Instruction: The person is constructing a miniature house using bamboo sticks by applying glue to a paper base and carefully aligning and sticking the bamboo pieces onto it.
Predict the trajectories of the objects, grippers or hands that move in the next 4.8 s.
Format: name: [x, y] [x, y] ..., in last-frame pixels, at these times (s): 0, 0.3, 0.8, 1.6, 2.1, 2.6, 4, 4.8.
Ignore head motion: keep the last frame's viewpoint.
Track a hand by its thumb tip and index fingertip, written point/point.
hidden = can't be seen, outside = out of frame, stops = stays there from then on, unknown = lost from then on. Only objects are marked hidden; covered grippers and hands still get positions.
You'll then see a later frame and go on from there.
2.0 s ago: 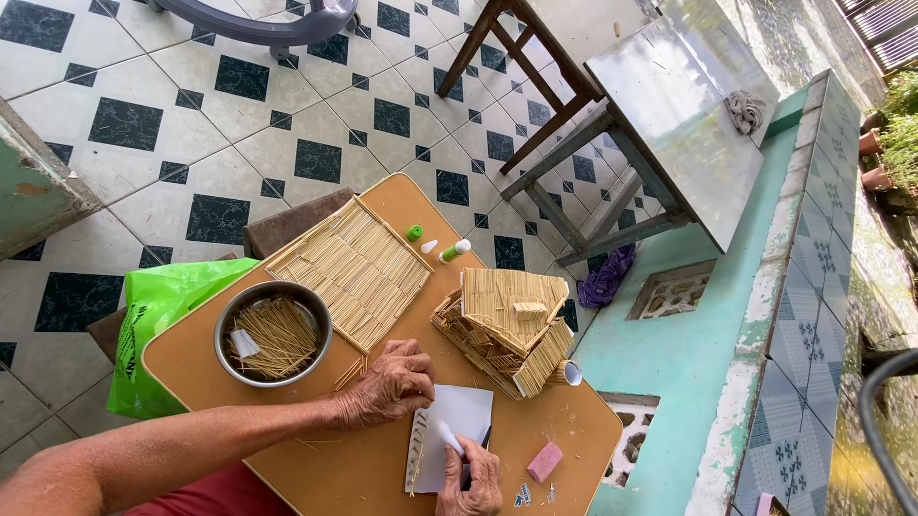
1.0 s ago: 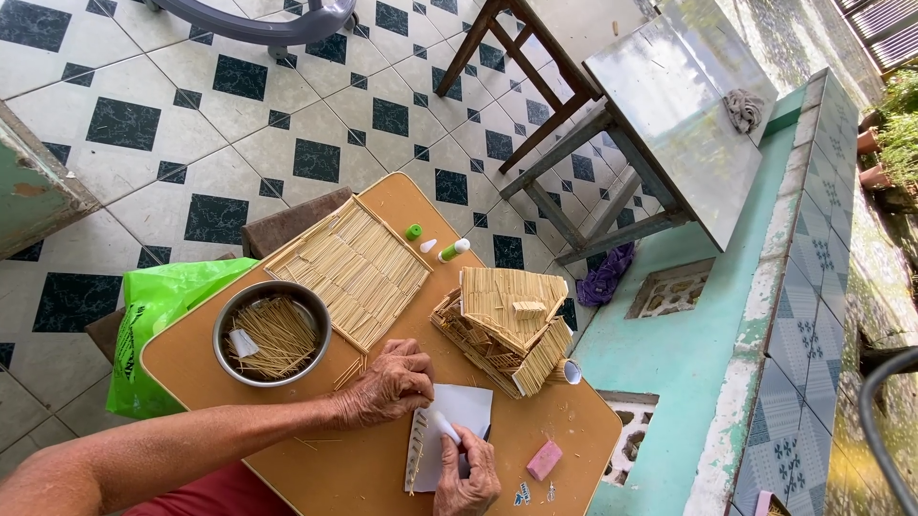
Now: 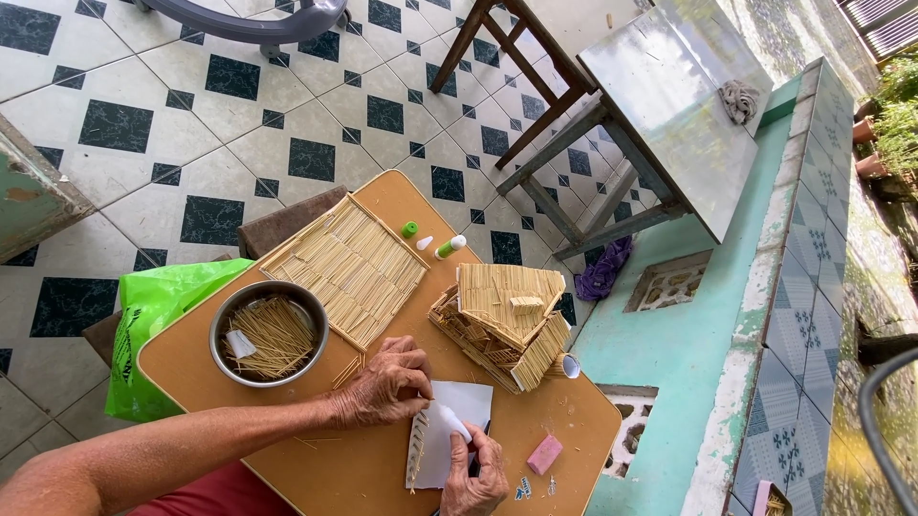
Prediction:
small white glue bottle: [455, 423] [454, 424] [500, 451] [558, 494] [516, 431] stops
left hand: [428, 399]/[427, 400] [411, 390]/[428, 393] [415, 375]/[446, 382] [355, 483]/[370, 490] [329, 462]/[339, 461] [347, 439]/[354, 440] [369, 400]/[382, 388] [380, 382]/[375, 377]
right hand: [457, 434]/[466, 426] [455, 434]/[463, 426] [500, 462]/[512, 460] [543, 501]/[548, 482] [504, 434]/[518, 436] [503, 430]/[523, 437] [519, 502]/[534, 502] outside

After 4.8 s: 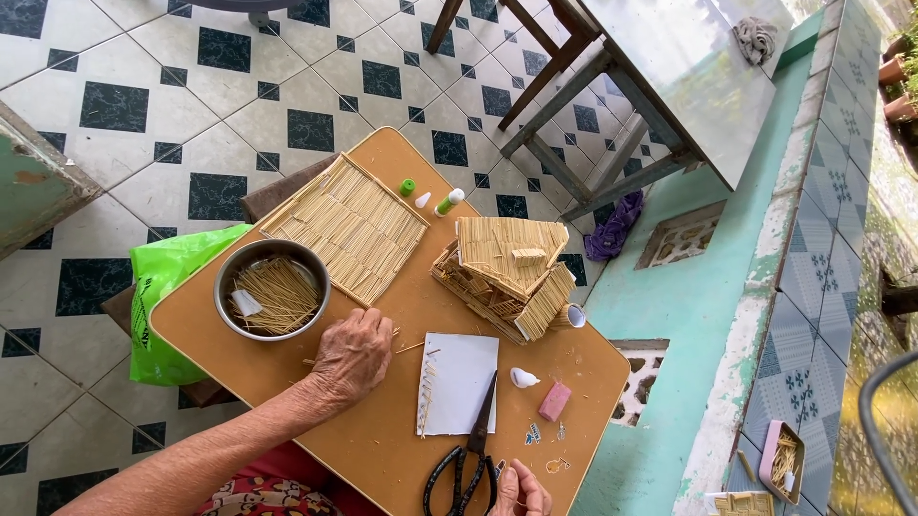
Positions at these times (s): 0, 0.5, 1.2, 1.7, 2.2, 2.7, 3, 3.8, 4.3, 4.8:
black scissors: [475, 444] [475, 444] [486, 448] [514, 475] [512, 479] [505, 485] stops
short thin bamboo stick: [409, 347] [409, 347] [409, 347] [409, 355] [410, 363] [410, 371] [404, 362] [481, 374] [477, 349] [473, 325]
left hand: [385, 341]/[380, 336] [385, 356]/[396, 344] [388, 353]/[390, 347] [385, 339]/[400, 340] [380, 338]/[377, 343] [403, 357]/[394, 362] [400, 351]/[390, 355] [371, 323]/[373, 329] [378, 334]/[379, 329] [408, 319]/[407, 325]
right hand: [510, 468]/[515, 464] [451, 456]/[495, 441] [477, 448]/[497, 437] [503, 476]/[521, 471] [506, 472]/[521, 465] [436, 409]/[438, 393] [406, 350]/[406, 339] [484, 378]/[488, 373] [471, 348]/[475, 343] [456, 327]/[454, 323]

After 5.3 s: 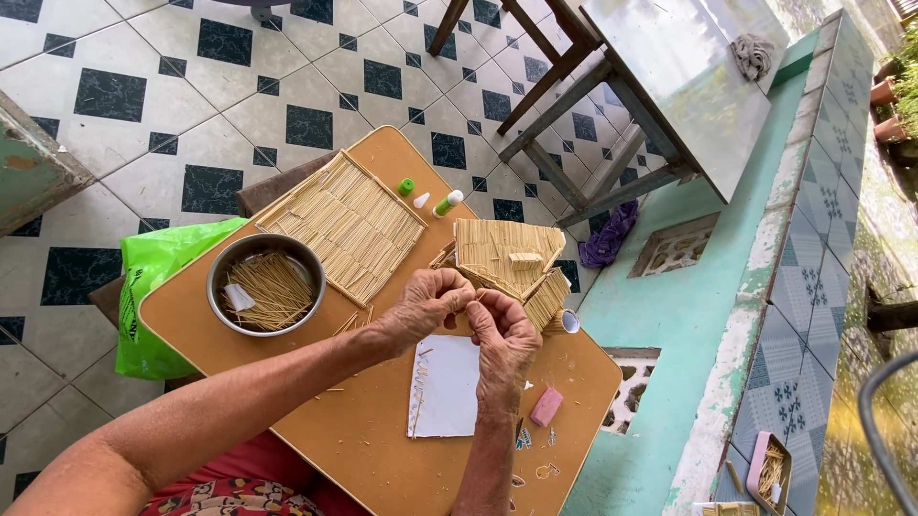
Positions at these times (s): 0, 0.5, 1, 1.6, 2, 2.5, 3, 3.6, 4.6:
small white glue bottle: [517, 382] [517, 382] [517, 382] [517, 382] [517, 382] [517, 382] [527, 377] [552, 366] [555, 365]
short thin bamboo stick: [473, 297] [481, 299] [481, 303] [460, 307] [447, 309] [432, 312] [427, 313] hidden hidden
left hand: [475, 292]/[473, 300] [485, 296]/[483, 293] [482, 300]/[482, 303] [442, 311]/[437, 316] [447, 318]/[451, 323] [423, 317]/[428, 322] [415, 325]/[417, 326] [421, 326]/[423, 326] [428, 326]/[433, 328]
right hand: [467, 299]/[479, 293] [481, 296]/[490, 296] [481, 297]/[491, 300] [445, 313]/[448, 313] [449, 313]/[452, 312] [537, 397]/[547, 391] [511, 374]/[525, 387] [539, 367]/[551, 377] [447, 430]/[477, 408]

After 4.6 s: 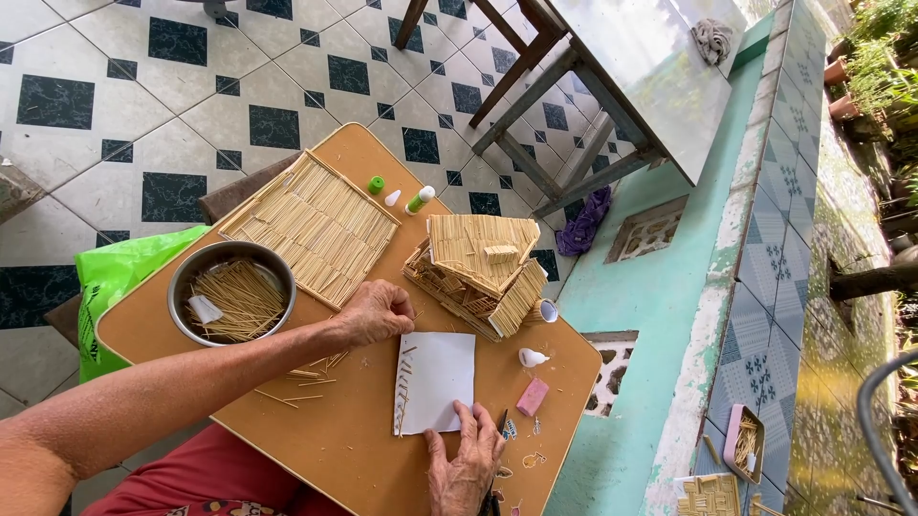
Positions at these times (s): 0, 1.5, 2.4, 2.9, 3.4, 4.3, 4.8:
short thin bamboo stick: hidden hidden [466, 325] hidden hidden [439, 362] [441, 354]
left hand: [405, 327]/[410, 328] [440, 327]/[444, 330] [463, 315]/[448, 324] [465, 331]/[458, 335] [472, 329]/[461, 338] [423, 339]/[423, 334] [426, 334]/[429, 329]
right hand: [430, 429]/[459, 404] [475, 377]/[482, 359] [465, 328]/[470, 320] [475, 344]/[479, 339] [477, 344]/[485, 343] [450, 366]/[450, 364] [449, 364]/[451, 357]

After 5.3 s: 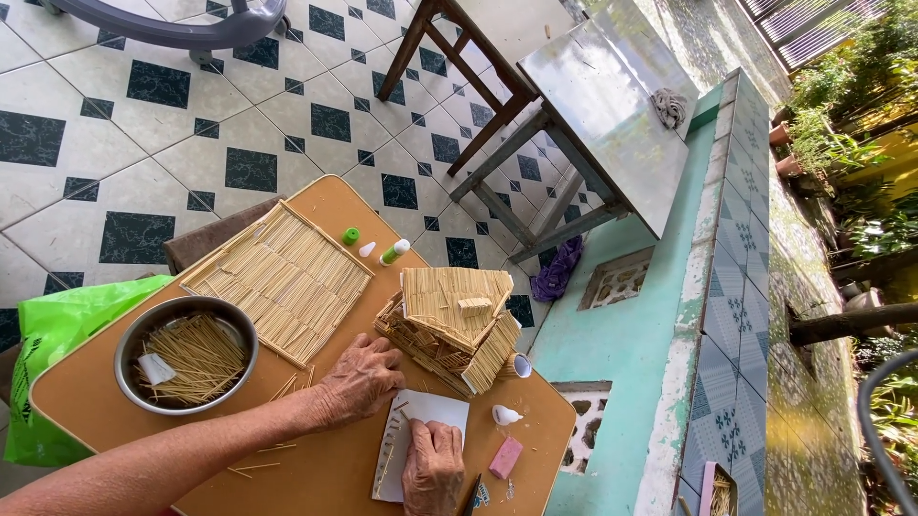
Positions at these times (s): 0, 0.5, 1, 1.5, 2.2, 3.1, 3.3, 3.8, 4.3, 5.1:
white paper base with glued sticks: [404, 444] [404, 444] [404, 444] [404, 444] [404, 444] [404, 444] [404, 444] [412, 453] [415, 456] [420, 460]
right hand: [420, 432]/[415, 421] [421, 431]/[413, 423] [420, 429]/[416, 415] [417, 437]/[416, 426] [416, 427]/[414, 414] [420, 417]/[413, 405] [420, 413]/[412, 405] [428, 403]/[413, 402] [422, 402]/[412, 400] [409, 394]/[413, 369]

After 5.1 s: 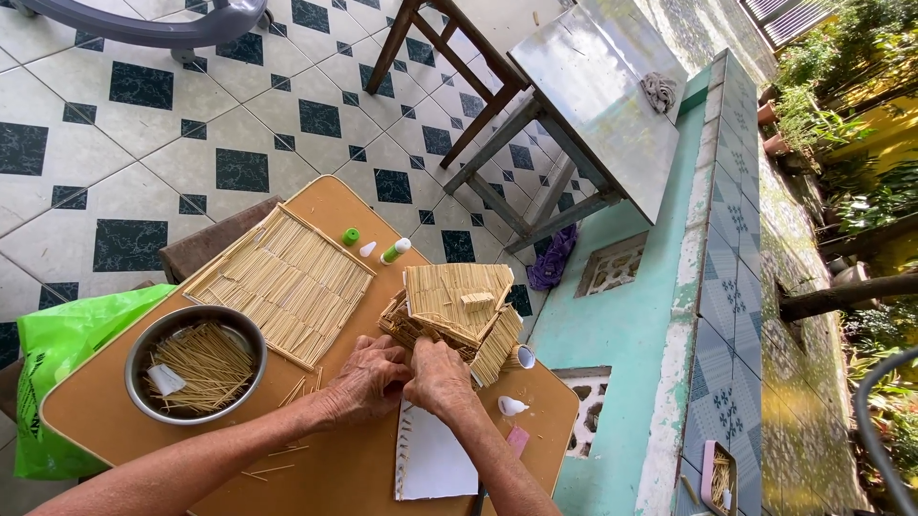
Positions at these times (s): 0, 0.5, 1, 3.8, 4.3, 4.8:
left hand: [398, 383]/[395, 392] [413, 402]/[403, 396] [412, 401]/[409, 397] [410, 409]/[408, 400] [409, 397]/[408, 398] [411, 397]/[409, 397]
right hand: [416, 388]/[419, 364] [415, 391]/[418, 375] [425, 393]/[420, 386] unknown

